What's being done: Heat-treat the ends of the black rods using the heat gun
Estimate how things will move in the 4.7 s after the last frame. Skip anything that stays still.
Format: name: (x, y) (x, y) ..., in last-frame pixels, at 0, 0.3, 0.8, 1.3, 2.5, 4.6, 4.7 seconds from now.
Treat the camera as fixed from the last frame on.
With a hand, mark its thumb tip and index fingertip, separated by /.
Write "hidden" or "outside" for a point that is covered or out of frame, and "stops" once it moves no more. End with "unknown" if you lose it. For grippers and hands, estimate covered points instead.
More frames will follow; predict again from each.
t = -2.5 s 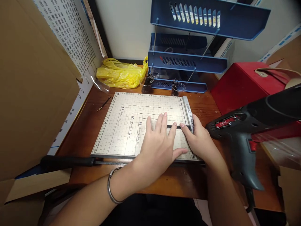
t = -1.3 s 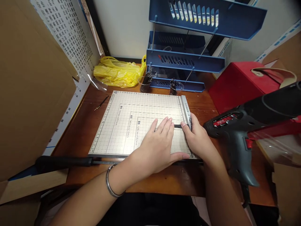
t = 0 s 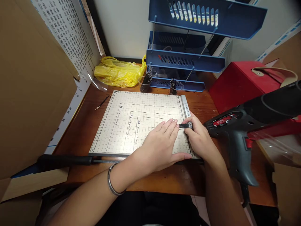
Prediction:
bundle of thin black rods: (180, 126) (180, 126) (180, 126) (180, 126) (180, 126) (172, 125) (172, 126)
left hand: (192, 157)/(179, 125) (192, 158)/(179, 125) (192, 157)/(179, 126) (192, 158)/(179, 125) (191, 158)/(179, 125) (174, 135)/(160, 114) (174, 135)/(160, 114)
right hand: (188, 129)/(184, 125) (188, 129)/(185, 125) (187, 122)/(184, 118) (186, 121)/(185, 118) (184, 121)/(184, 114) (243, 138)/(243, 135) unknown

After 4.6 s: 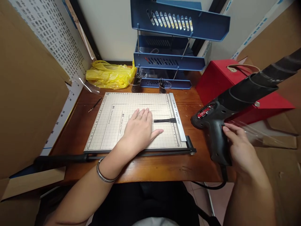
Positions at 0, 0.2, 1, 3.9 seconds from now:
black heat gun: (230, 105) (230, 105) (232, 101) (249, 53)
left hand: (163, 130)/(150, 112) (163, 129)/(150, 112) (162, 129)/(150, 112) (161, 128)/(147, 129)

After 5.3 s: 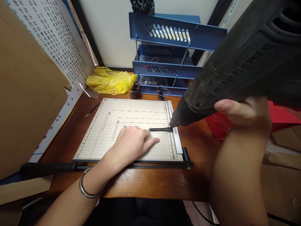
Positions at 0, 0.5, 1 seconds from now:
left hand: (158, 138)/(143, 146) (159, 135)/(143, 143) (153, 132)/(152, 130)
right hand: (212, 104)/(223, 75) (210, 105)/(218, 80) (208, 105)/(216, 86)

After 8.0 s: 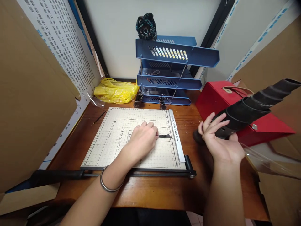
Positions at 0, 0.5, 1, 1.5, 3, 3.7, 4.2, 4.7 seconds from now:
black heat gun: (233, 121) (227, 115) stops
bundle of thin black rods: (161, 136) (161, 136) (158, 135) (161, 126) (159, 116) (159, 117) stops
left hand: (156, 135)/(156, 137) (156, 135)/(155, 138) (154, 134)/(154, 137) (159, 128)/(161, 129) (162, 119)/(168, 121) (161, 120)/(168, 121) (159, 117)/(166, 119) (160, 118)/(163, 125)
right hand: (232, 130)/(205, 123) (188, 128)/(187, 122) (167, 137)/(163, 138) (168, 125)/(164, 117) (153, 119)/(162, 123) (155, 113)/(161, 121) (155, 114)/(159, 124) (155, 114)/(160, 124)

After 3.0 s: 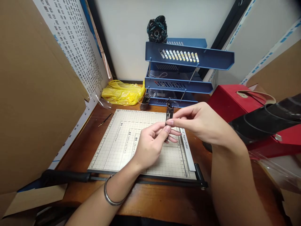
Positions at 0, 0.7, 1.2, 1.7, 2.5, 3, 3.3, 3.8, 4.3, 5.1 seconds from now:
left hand: (172, 125)/(178, 127) (172, 126)/(178, 127) (170, 123)/(176, 124) (170, 123)/(173, 131) (171, 123)/(175, 127) (172, 124)/(178, 128) (168, 121)/(176, 126) (173, 124)/(177, 130) (177, 129)/(180, 128) (177, 128)/(179, 129)
right hand: (164, 125)/(173, 130) (166, 119)/(171, 127) (165, 120)/(169, 130) (165, 120)/(170, 130) (164, 122)/(171, 133) (163, 121)/(172, 132) (163, 119)/(174, 130) (162, 120)/(170, 130) (164, 123)/(172, 131) (163, 123)/(172, 134)

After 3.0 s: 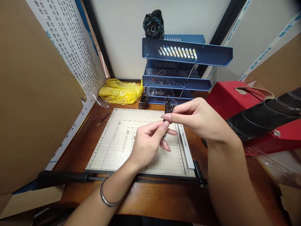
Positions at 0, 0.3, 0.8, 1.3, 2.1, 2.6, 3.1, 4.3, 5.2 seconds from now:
left hand: (170, 122)/(176, 126) (166, 119)/(174, 124) (171, 122)/(175, 128) (175, 127)/(178, 126) (175, 126)/(178, 127) (177, 127)/(178, 127) (176, 127)/(179, 127) (173, 125)/(175, 121) (172, 121)/(174, 125)
right hand: (160, 119)/(170, 130) (160, 116)/(172, 128) (159, 118)/(168, 128) (161, 121)/(170, 129) (160, 120)/(170, 132) (161, 122)/(171, 133) (161, 122)/(172, 133) (160, 114)/(169, 120) (161, 113)/(162, 115)

